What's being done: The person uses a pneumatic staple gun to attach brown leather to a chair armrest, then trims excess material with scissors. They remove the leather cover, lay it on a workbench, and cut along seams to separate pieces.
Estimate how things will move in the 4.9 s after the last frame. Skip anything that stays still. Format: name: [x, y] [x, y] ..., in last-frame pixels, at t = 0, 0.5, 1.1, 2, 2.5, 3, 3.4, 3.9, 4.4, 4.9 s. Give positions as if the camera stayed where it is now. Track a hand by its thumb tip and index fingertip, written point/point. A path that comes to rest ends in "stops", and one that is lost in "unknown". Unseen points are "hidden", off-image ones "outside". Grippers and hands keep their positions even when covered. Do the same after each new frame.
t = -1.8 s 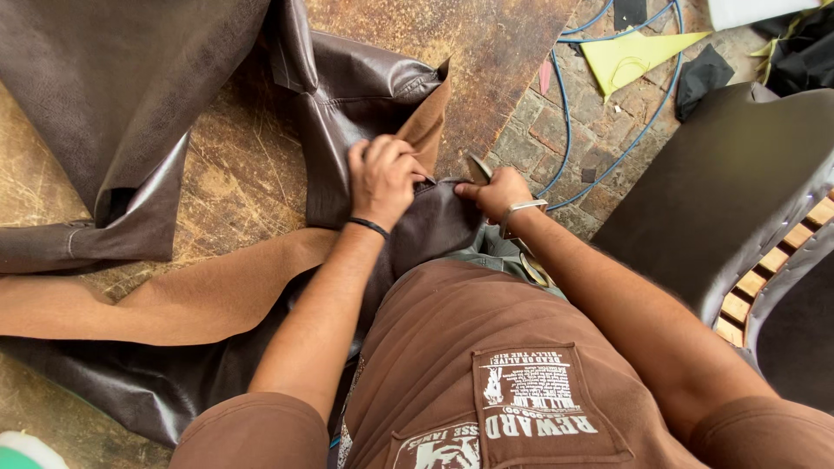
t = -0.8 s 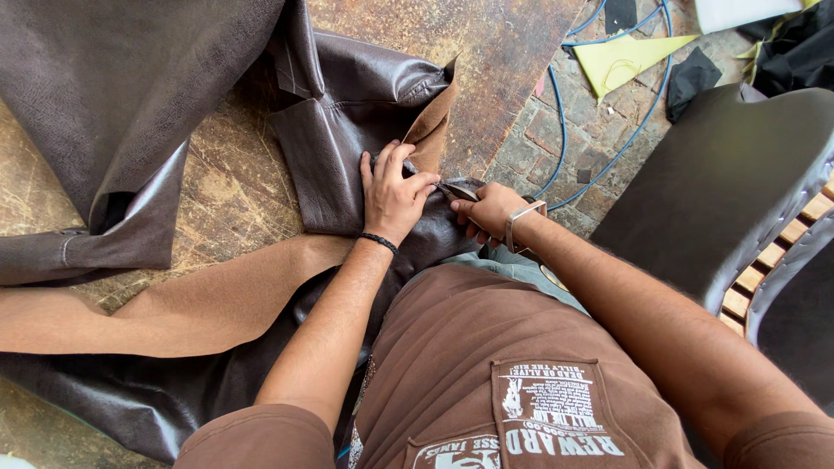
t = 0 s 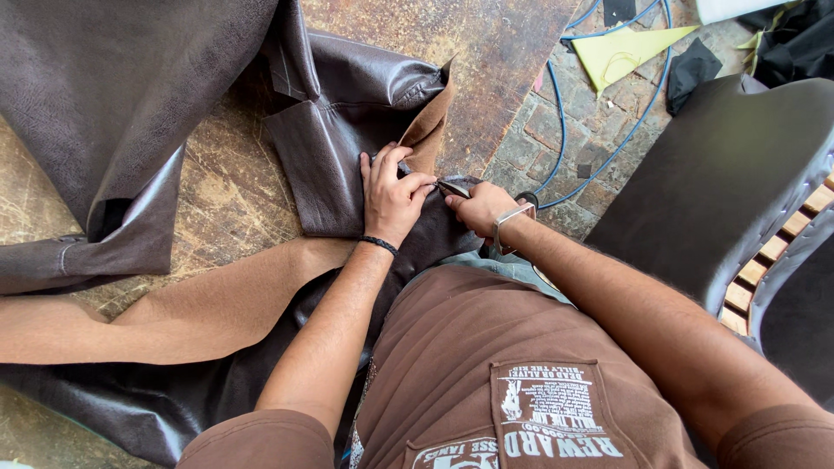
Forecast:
metal scissors: [460, 191] [465, 186] [454, 199] [449, 212] [445, 213] [444, 206] [459, 194] [448, 220] [439, 209] [435, 208]
brown leather cover: [330, 182] [329, 183] [306, 187] [304, 191] [305, 193] [303, 191] [302, 189] [298, 192] stops
left hand: [431, 187]/[428, 184] [425, 183]/[423, 182] [415, 207]/[412, 192] [414, 207]/[410, 201] [410, 210]/[411, 204] [412, 215]/[409, 208] [397, 213]/[401, 214] [407, 208]/[401, 196] [404, 213]/[405, 206] [407, 215]/[405, 210]
right hand: [447, 197]/[466, 221] [448, 203]/[464, 196] [446, 210]/[458, 225] [435, 224]/[451, 240] [433, 222]/[449, 241] [426, 225]/[441, 210] [440, 218]/[465, 219] [439, 228]/[457, 243] [427, 222]/[451, 240] [431, 220]/[467, 232]

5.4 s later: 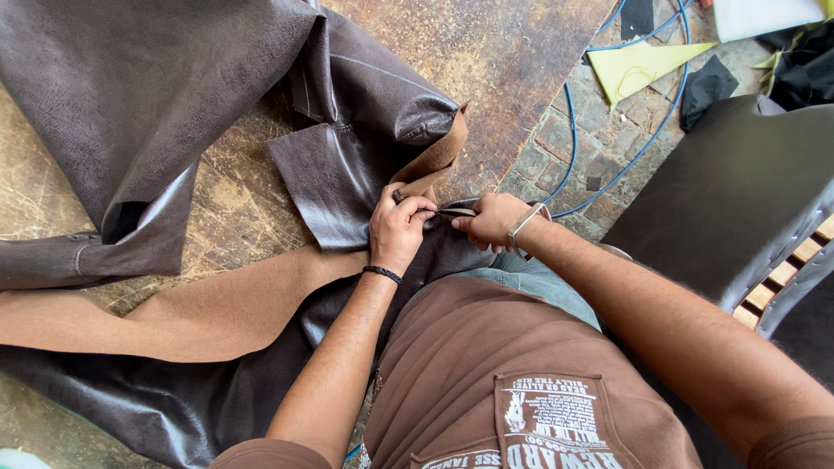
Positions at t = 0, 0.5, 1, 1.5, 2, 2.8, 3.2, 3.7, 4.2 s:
metal scissors: [464, 212] [476, 212] [472, 207] [467, 219] [458, 220] [461, 205] [465, 201] [452, 213] [438, 227]
brown leather cover: [328, 189] [329, 193] [329, 193] [324, 193] [323, 191] [322, 190] [320, 192] [315, 193] [312, 195]
left hand: [431, 212]/[428, 207] [430, 208]/[426, 204] [412, 212]/[412, 214] [424, 221]/[424, 209] [421, 218]/[419, 211] [422, 218]/[417, 212] [385, 210]/[388, 214] [405, 223]/[400, 215] [407, 220]/[403, 213]
right hand: [453, 223]/[479, 242] [462, 223]/[487, 240] [451, 225]/[472, 222] [456, 230]/[474, 232] [446, 231]/[467, 243] [441, 221]/[451, 199] [447, 217]/[471, 216] [437, 224]/[449, 240] [428, 239]/[446, 256]

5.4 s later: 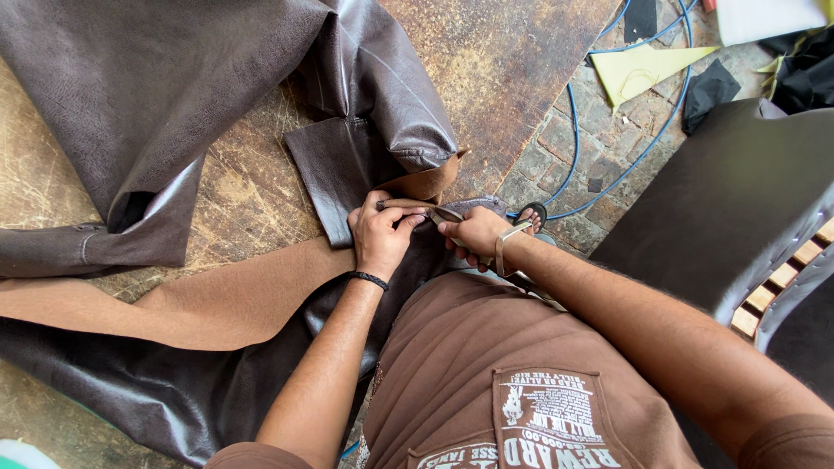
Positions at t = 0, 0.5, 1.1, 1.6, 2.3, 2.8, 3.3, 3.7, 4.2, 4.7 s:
metal scissors: [451, 218] [464, 207] [468, 208] [468, 208] [472, 205] [471, 202] [477, 197] [454, 219] [448, 219] [449, 207]
brown leather cover: [328, 185] [330, 187] [342, 196] [337, 188] [337, 183] [341, 180] [320, 181] [309, 189] stops
left hand: [423, 216]/[419, 209] [421, 216]/[415, 211] [290, 159]/[274, 129] [441, 197]/[437, 166] [466, 125]/[441, 85] [337, 227]/[322, 202] [410, 213]/[413, 211] [417, 219]/[417, 213] stops
right hand: [440, 226]/[454, 248] [450, 213]/[456, 230] [443, 229]/[468, 240] [453, 226]/[472, 240] [449, 221]/[471, 234] [447, 221]/[469, 233] [448, 217]/[473, 229] [446, 230]/[461, 238] [437, 231]/[453, 250] [431, 230]/[446, 225]

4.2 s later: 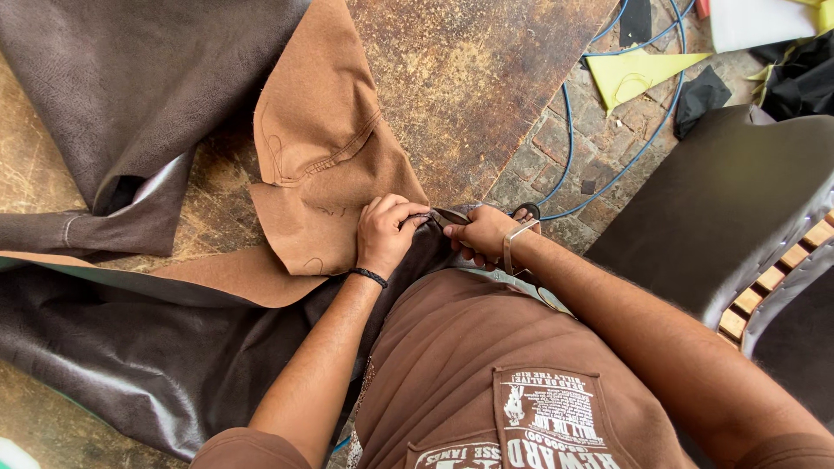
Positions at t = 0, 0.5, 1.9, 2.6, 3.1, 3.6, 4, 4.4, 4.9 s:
metal scissors: [456, 218] [457, 206] [442, 227] [444, 212] [451, 207] [442, 225] [437, 225] [450, 204] [453, 198]
brown leather cover: [318, 193] [318, 191] [300, 195] [301, 196] [299, 191] [297, 192] [296, 196] [298, 196] [295, 186]
left hand: [425, 216]/[426, 210] [424, 217]/[424, 212] [405, 223]/[403, 217] [406, 226]/[406, 219] [397, 222]/[393, 225] [405, 225]/[405, 219] [407, 227]/[404, 222] [406, 228]/[405, 223] [390, 225]/[393, 218]
right hand: [445, 230]/[461, 249] [439, 229]/[454, 224] [431, 237]/[450, 257] [429, 217]/[448, 241] [434, 229]/[458, 225] [439, 239]/[455, 248] [430, 239]/[449, 253] [432, 221]/[447, 214] [433, 223]/[460, 208]

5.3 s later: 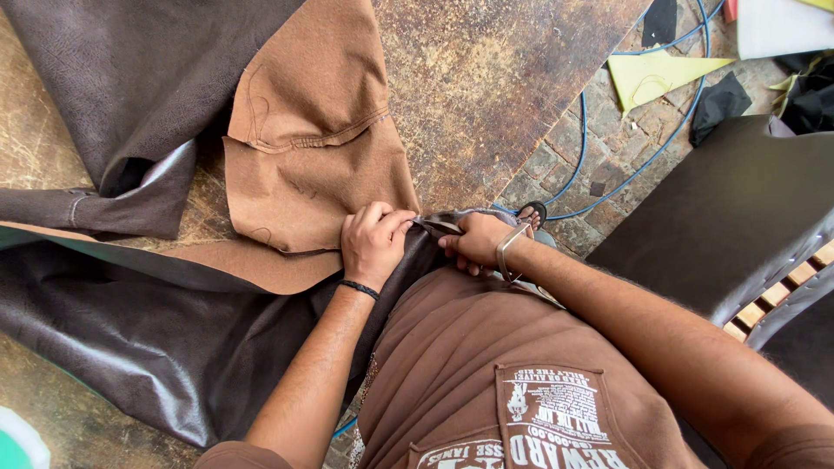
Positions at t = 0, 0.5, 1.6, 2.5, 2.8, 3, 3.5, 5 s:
metal scissors: [447, 228] [443, 222] [449, 209] [435, 229] [431, 229] [434, 227] [442, 215] [430, 234]
brown leather cover: [306, 182] [304, 181] [300, 178] [290, 184] [289, 188] [290, 187] [290, 188] [282, 189]
left hand: [410, 221]/[411, 215] [411, 224]/[411, 217] [390, 215]/[391, 215] [397, 230]/[400, 223] [399, 230]/[402, 224] [400, 230]/[401, 224] [393, 230]/[394, 224] [395, 229]/[394, 224]
right hand: [440, 240]/[453, 254] [436, 235]/[453, 253] [432, 233]/[451, 229] [428, 244]/[445, 257] [422, 240]/[440, 256] [422, 239]/[442, 258] [423, 239]/[427, 219] [419, 249]/[441, 262]

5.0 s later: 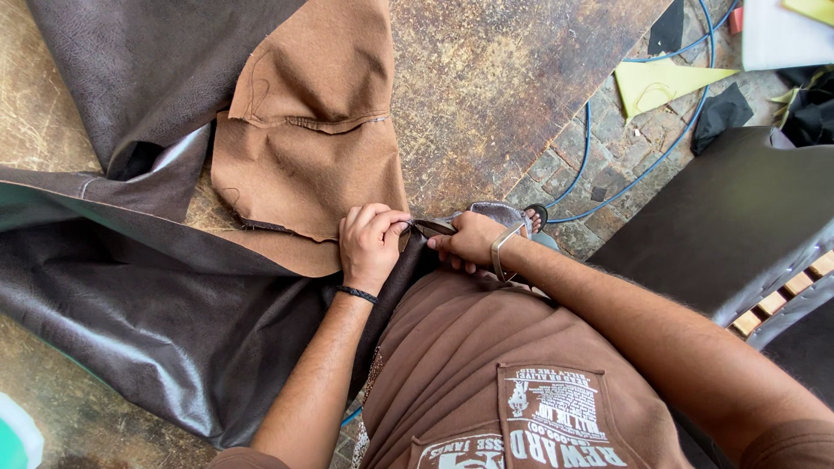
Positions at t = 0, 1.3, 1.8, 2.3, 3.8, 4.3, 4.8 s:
metal scissors: [439, 229] [438, 216] [440, 220] [434, 234] [434, 221] [433, 219] [465, 195]
brown leather cover: [294, 173] [300, 178] [292, 174] [288, 172] [285, 168] [272, 161] [294, 190]
left hand: [405, 222]/[405, 217] [404, 223]/[404, 219] [382, 221]/[382, 224] [395, 226]/[394, 223] [394, 230]/[390, 227] [319, 198]/[323, 201] [408, 196]/[424, 197]
right hand: [427, 243]/[448, 259] [423, 238]/[444, 233] [422, 238]/[443, 222] [421, 247]/[437, 264] [423, 234]/[446, 238] [419, 242]/[430, 229] [443, 213]/[456, 208]

